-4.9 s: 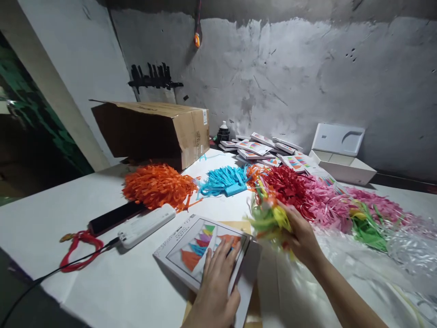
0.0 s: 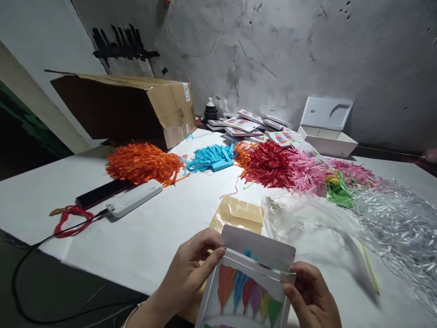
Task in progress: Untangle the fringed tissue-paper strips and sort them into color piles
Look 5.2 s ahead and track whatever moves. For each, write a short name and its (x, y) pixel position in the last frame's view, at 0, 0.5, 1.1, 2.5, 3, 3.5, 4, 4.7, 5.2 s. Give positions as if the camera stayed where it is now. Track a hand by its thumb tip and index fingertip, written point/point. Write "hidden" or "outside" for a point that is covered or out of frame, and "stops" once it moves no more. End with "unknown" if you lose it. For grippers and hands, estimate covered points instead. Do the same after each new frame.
white printed tassel package: (246, 296) (248, 296) (247, 301) (262, 317) (257, 320) outside outside outside (201, 262)
left hand: (221, 251)/(222, 252) (236, 249)/(233, 257) (243, 264)/(246, 259) (262, 288)/(257, 248) (256, 283)/(251, 242) (262, 298)/(275, 308) (268, 298)/(273, 309) (243, 291)/(266, 289) (205, 190)/(202, 195)

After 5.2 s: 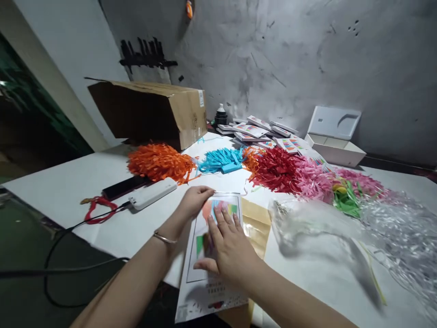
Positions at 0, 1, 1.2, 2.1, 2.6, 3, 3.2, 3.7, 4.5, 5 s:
white printed tassel package: (212, 257) (208, 252) (202, 255) (190, 246) stops
left hand: (218, 190)/(215, 194) (222, 201)/(223, 202) (220, 202)/(220, 203) (244, 206)/(245, 190) (245, 205)/(252, 195) (246, 203)/(253, 196) (246, 203)/(251, 197) (246, 201)/(251, 195) (244, 201)/(248, 195) (233, 193)/(233, 181)
right hand: (193, 264)/(208, 218) (230, 204)/(227, 206) (232, 206)/(228, 208) (256, 224)/(258, 211) (250, 207)/(246, 203) (251, 207)/(249, 208) (251, 206)/(249, 208) (251, 205)/(248, 206) (255, 207)/(252, 207) (256, 207)/(257, 205)

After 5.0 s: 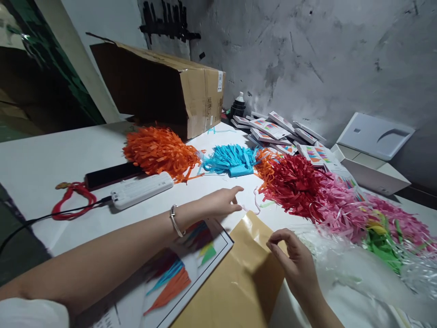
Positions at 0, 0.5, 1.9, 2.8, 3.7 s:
white printed tassel package: (171, 278) (156, 287) outside outside outside
left hand: (241, 210)/(244, 191) (195, 224)/(206, 211) (249, 281)/(260, 262) (286, 323)/(283, 304) (279, 312)/(280, 310)
right hand: (271, 242)/(272, 239) (253, 244)/(257, 232) (329, 300)/(344, 280) (291, 318)/(295, 274) (298, 310)/(312, 283)

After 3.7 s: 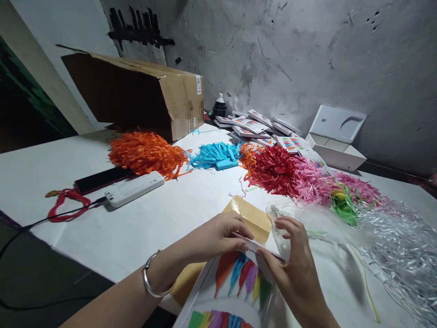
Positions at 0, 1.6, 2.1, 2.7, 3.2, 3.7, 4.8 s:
white printed tassel package: (225, 301) (251, 121) stops
glossy tan sheet: (244, 220) (244, 220) (228, 209) (206, 195) stops
clear plastic bag: (321, 232) (321, 232) (321, 232) (345, 242) (345, 252) (326, 227) (334, 217)
green tissue fringe: (345, 207) (345, 207) (345, 207) (345, 207) (345, 207) (345, 207) (356, 203)
right hand: (268, 246)/(275, 225) (224, 156)/(224, 150) (313, 280)/(301, 264) (356, 276)/(345, 266) (364, 281)/(353, 276) (364, 239)/(354, 230) (367, 216)/(371, 211)

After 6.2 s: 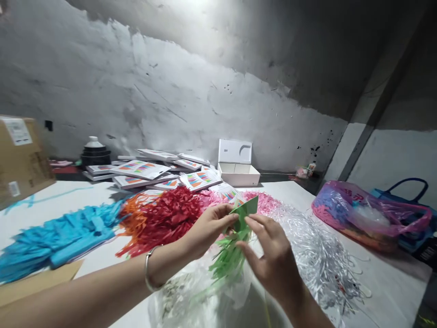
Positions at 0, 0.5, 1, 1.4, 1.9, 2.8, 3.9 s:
clear plastic bag: (198, 296) (198, 296) outside (196, 312) (182, 312) (176, 303) (176, 303)
green tissue fringe: (234, 239) outside outside outside outside outside outside
left hand: (245, 216)/(240, 219) outside/(115, 269) outside outside outside/(91, 326) outside outside
right hand: (244, 239)/(244, 220) (149, 315)/(161, 293) (181, 316)/(178, 296) (184, 304)/(180, 312) (180, 287)/(175, 287) outside outside

